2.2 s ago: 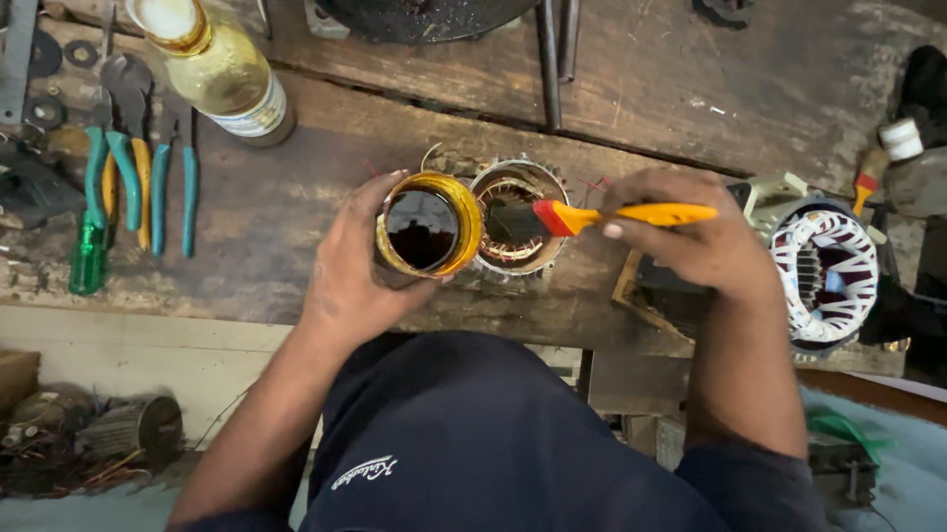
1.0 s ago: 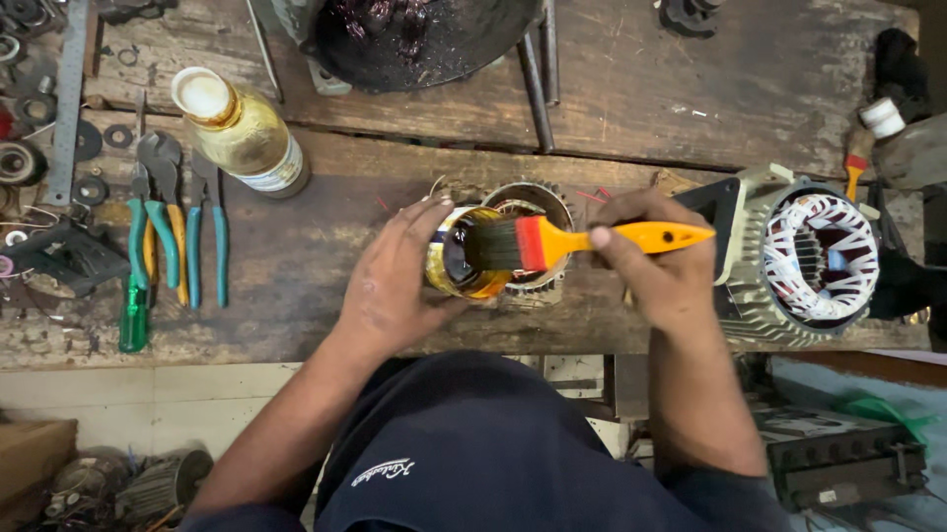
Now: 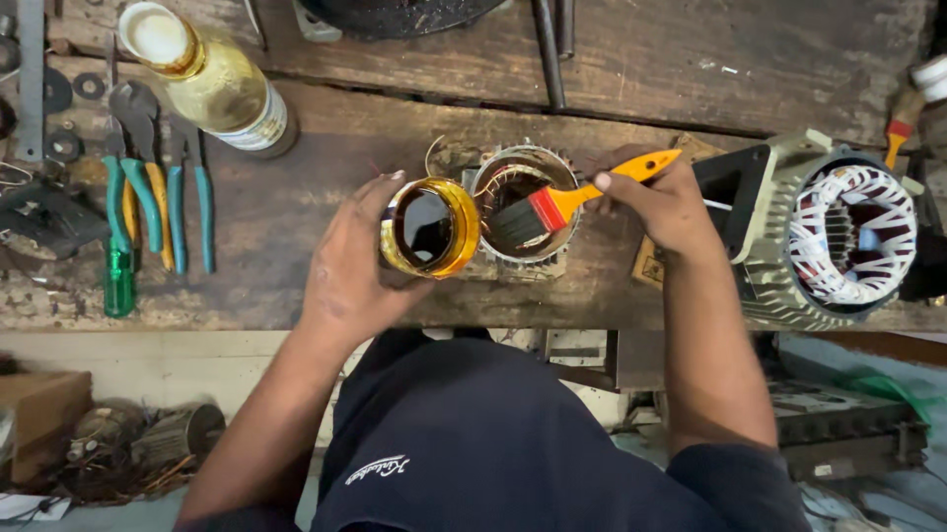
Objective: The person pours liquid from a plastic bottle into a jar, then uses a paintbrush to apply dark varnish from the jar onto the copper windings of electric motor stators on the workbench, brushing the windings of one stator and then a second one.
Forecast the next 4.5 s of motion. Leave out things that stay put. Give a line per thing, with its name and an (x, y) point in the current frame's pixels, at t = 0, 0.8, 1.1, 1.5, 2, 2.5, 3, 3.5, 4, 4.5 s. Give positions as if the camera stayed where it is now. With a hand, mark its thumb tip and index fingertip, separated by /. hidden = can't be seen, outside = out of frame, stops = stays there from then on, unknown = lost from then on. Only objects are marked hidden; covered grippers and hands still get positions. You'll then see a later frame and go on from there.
open amber varnish jar: (429, 229) (424, 231) (426, 230) (429, 227) (430, 220) (437, 212) (449, 197) (492, 204) stops
orange-handled paintbrush with red band: (577, 197) (573, 209) (544, 236) (529, 249) (563, 249) (550, 250) (593, 236) (604, 258) (618, 246) (655, 268)
left hand: (436, 275)/(395, 175) (427, 281)/(393, 182) (429, 279)/(396, 176) (427, 277)/(399, 173) (433, 266)/(399, 165) (439, 258)/(408, 156) (439, 246)/(426, 135) (467, 247)/(492, 142) (461, 249)/(494, 141) (457, 243)/(486, 138)
right hand: (606, 179)/(603, 172) (583, 207)/(580, 193) (549, 256)/(544, 227) (537, 276)/(536, 244) (563, 277)/(564, 249) (567, 266)/(566, 240) (601, 239)/(606, 230) (624, 263)/(650, 256) (653, 243)/(677, 243) (700, 272)/(726, 272)

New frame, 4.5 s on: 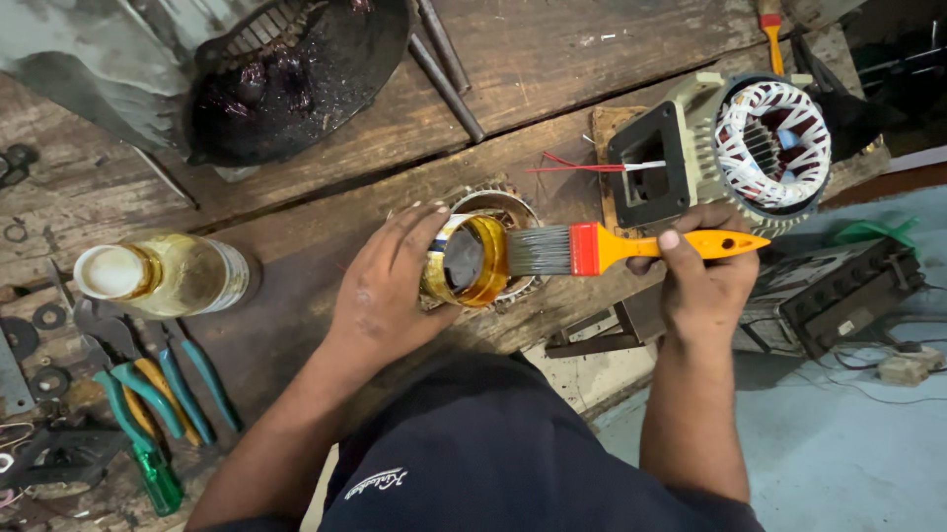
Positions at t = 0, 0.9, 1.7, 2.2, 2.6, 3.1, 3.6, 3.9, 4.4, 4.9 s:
open amber varnish jar: (465, 260) (412, 266) (408, 264) (408, 268) (408, 271) (406, 275) (404, 274) (408, 276) (418, 276) (417, 278)
orange-handled paintbrush with red band: (630, 247) (578, 247) (586, 226) (574, 240) (575, 225) (556, 237) (565, 220) (577, 208) (552, 229) (524, 241)
left hand: (455, 303)/(441, 210) (420, 307)/(376, 219) (413, 311)/(370, 217) (414, 313)/(367, 219) (417, 315)/(367, 221) (414, 320)/(362, 223) (415, 317)/(362, 224) (416, 319)/(366, 226) (423, 321)/(375, 226) (423, 325)/(376, 228)
right hand: (669, 236)/(690, 225) (599, 248)/(597, 229) (596, 218)/(599, 211) (594, 244)/(593, 226) (590, 241)/(588, 220) (580, 256)/(569, 229) (590, 224)/(578, 209) (602, 208)/(593, 194) (577, 246)/(564, 229) (535, 268)/(525, 238)

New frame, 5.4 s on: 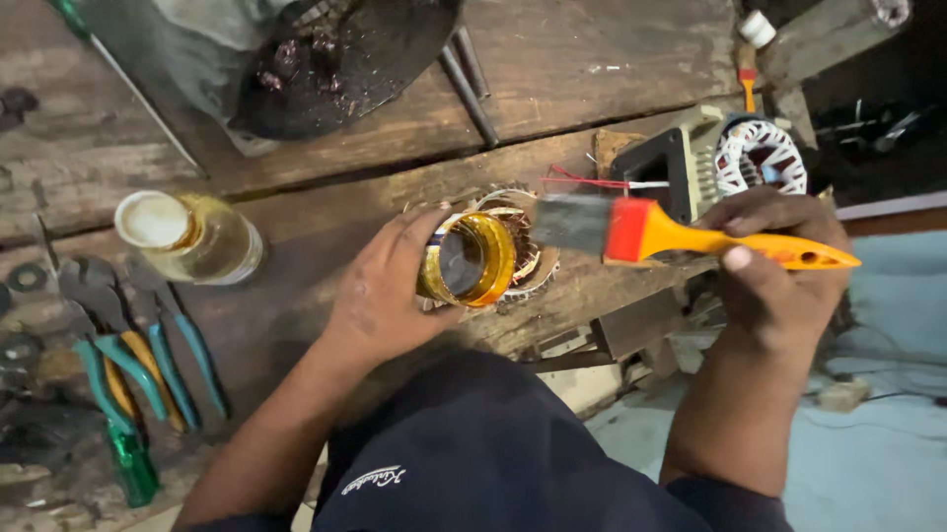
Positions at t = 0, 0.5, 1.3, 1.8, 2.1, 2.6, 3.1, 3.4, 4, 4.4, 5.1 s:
open amber varnish jar: (468, 259) (502, 269) (517, 272) (515, 259) (513, 253) (493, 238) (490, 237) (490, 236) (485, 234) (477, 232) (480, 247)
orange-handled paintbrush with red band: (691, 238) (583, 262) (646, 261) (678, 249) (638, 248) (627, 260) (608, 242) (606, 239) (601, 257) (587, 243) (607, 245)
left hand: (459, 307)/(443, 207) (480, 312)/(487, 218) (498, 316)/(505, 224) (496, 308)/(499, 212) (494, 299)/(495, 204) (482, 281)/(474, 188) (477, 284)/(471, 182) (477, 284)/(470, 182) (475, 284)/(467, 182) (468, 280)/(457, 179) (470, 293)/(455, 196)
right hand: (725, 253)/(734, 235) (590, 266)/(600, 249) (675, 254)/(678, 244) (715, 248)/(720, 233) (679, 244)/(682, 230) (647, 255)/(652, 250) (619, 234)/(623, 233) (616, 240)/(624, 235) (603, 257)/(610, 250) (595, 256)/(605, 245) (622, 239)/(623, 234)

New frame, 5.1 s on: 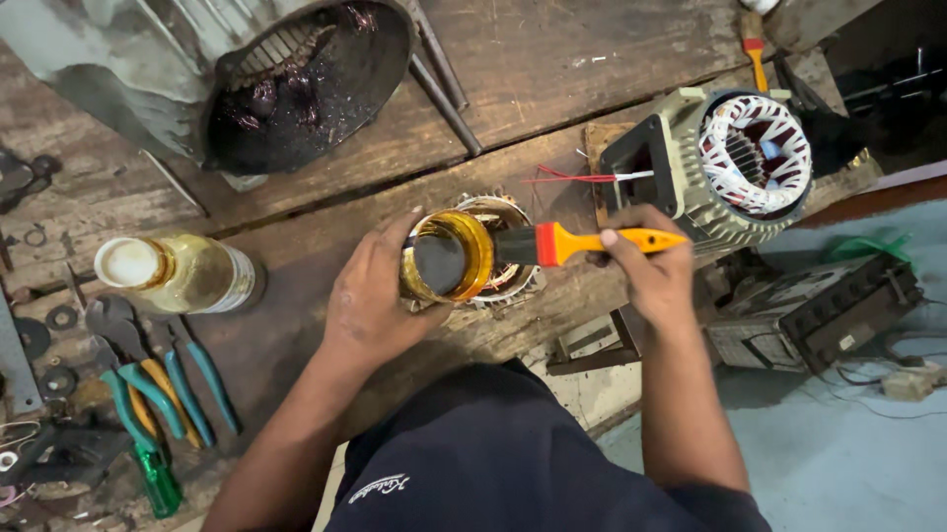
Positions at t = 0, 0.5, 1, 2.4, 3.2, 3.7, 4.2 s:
open amber varnish jar: (447, 257) (454, 273) (554, 271) (752, 166) (708, 166) (695, 170) (692, 170)
orange-handled paintbrush with red band: (589, 242) (612, 246) (663, 267) (832, 96) (776, 130) (806, 118) (824, 149)
left hand: (444, 303)/(413, 211) (454, 315)/(423, 228) (544, 317)/(532, 225) (737, 214)/(743, 128) (712, 208)/(693, 135) (701, 207)/(677, 141) (702, 211)/(668, 141)
right hand: (602, 235)/(604, 229) (648, 238)/(646, 229) (698, 265)/(707, 252) (877, 65)/(867, 57) (804, 106)/(796, 103) (832, 99)/(827, 93) (826, 150)/(831, 134)

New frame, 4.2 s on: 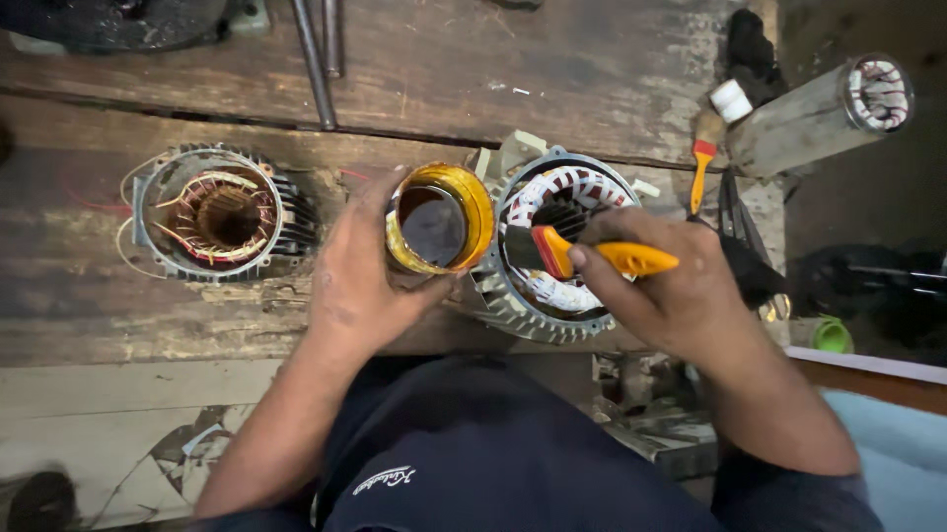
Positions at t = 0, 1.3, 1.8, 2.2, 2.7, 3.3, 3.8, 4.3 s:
open amber varnish jar: (438, 220) (447, 210) (446, 203) (464, 202) (496, 214) (513, 213) (491, 214) (463, 219)
orange-handled paintbrush with red band: (583, 256) (526, 341) (633, 314) (640, 289) (691, 233) (576, 203) (638, 187) (642, 221)
left hand: (454, 277)/(396, 169) (448, 263)/(407, 149) (447, 263)/(406, 138) (464, 263)/(427, 138) (490, 269)/(477, 148) (498, 268)/(487, 155) (484, 271)/(463, 158) (461, 276)/(430, 165)
right hand: (584, 258)/(595, 242) (529, 377)/(524, 335) (645, 327)/(650, 314) (659, 300)/(660, 288) (724, 229)/(738, 205) (583, 200)/(589, 186) (676, 170)/(674, 159) (684, 206)/(677, 195)

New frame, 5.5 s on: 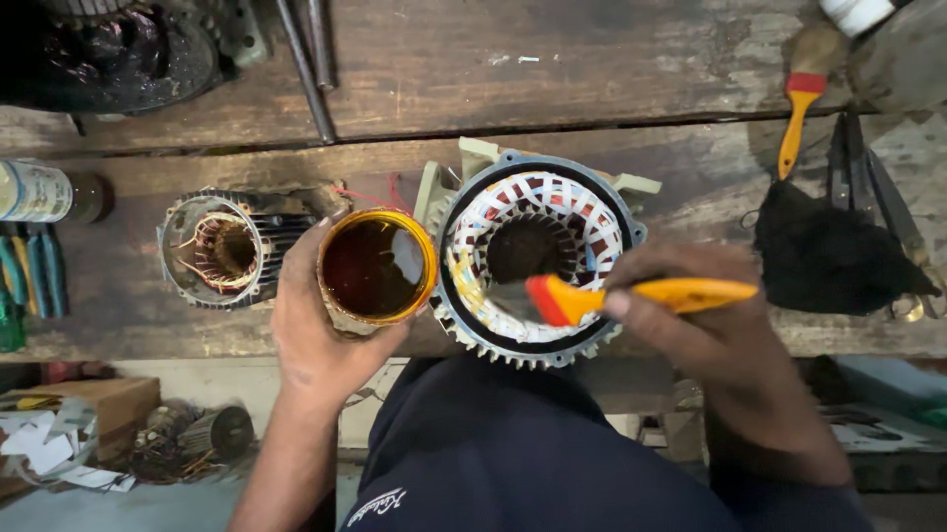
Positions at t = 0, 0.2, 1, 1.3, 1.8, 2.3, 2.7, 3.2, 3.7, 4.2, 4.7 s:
open amber varnish jar: (376, 267) (378, 267) (381, 271) (380, 272) (374, 277) (374, 281) (373, 279) (377, 276) (380, 286) (378, 297) (364, 293)
orange-handled paintbrush with red band: (607, 300) (580, 312) (566, 272) (562, 284) (594, 246) (609, 235) (560, 247) (642, 279) (517, 374) (492, 414) (455, 372)
left hand: (408, 305)/(326, 226) (409, 306)/(325, 226) (418, 306)/(329, 226) (417, 308)/(328, 229) (409, 313)/(319, 237) (400, 319)/(316, 239) (400, 318)/(315, 235) (395, 324)/(323, 227) (393, 335)/(329, 230) (386, 340)/(331, 237) (379, 343)/(317, 236)
right hand: (611, 297)/(610, 276) (603, 314)/(600, 291) (577, 268)/(580, 257) (572, 272)/(573, 261) (608, 234)/(603, 223) (636, 215)/(633, 207) (579, 223)/(582, 216) (681, 279)/(681, 252) (525, 402)/(530, 377) (499, 478)/(479, 424) (459, 404)/(450, 372)

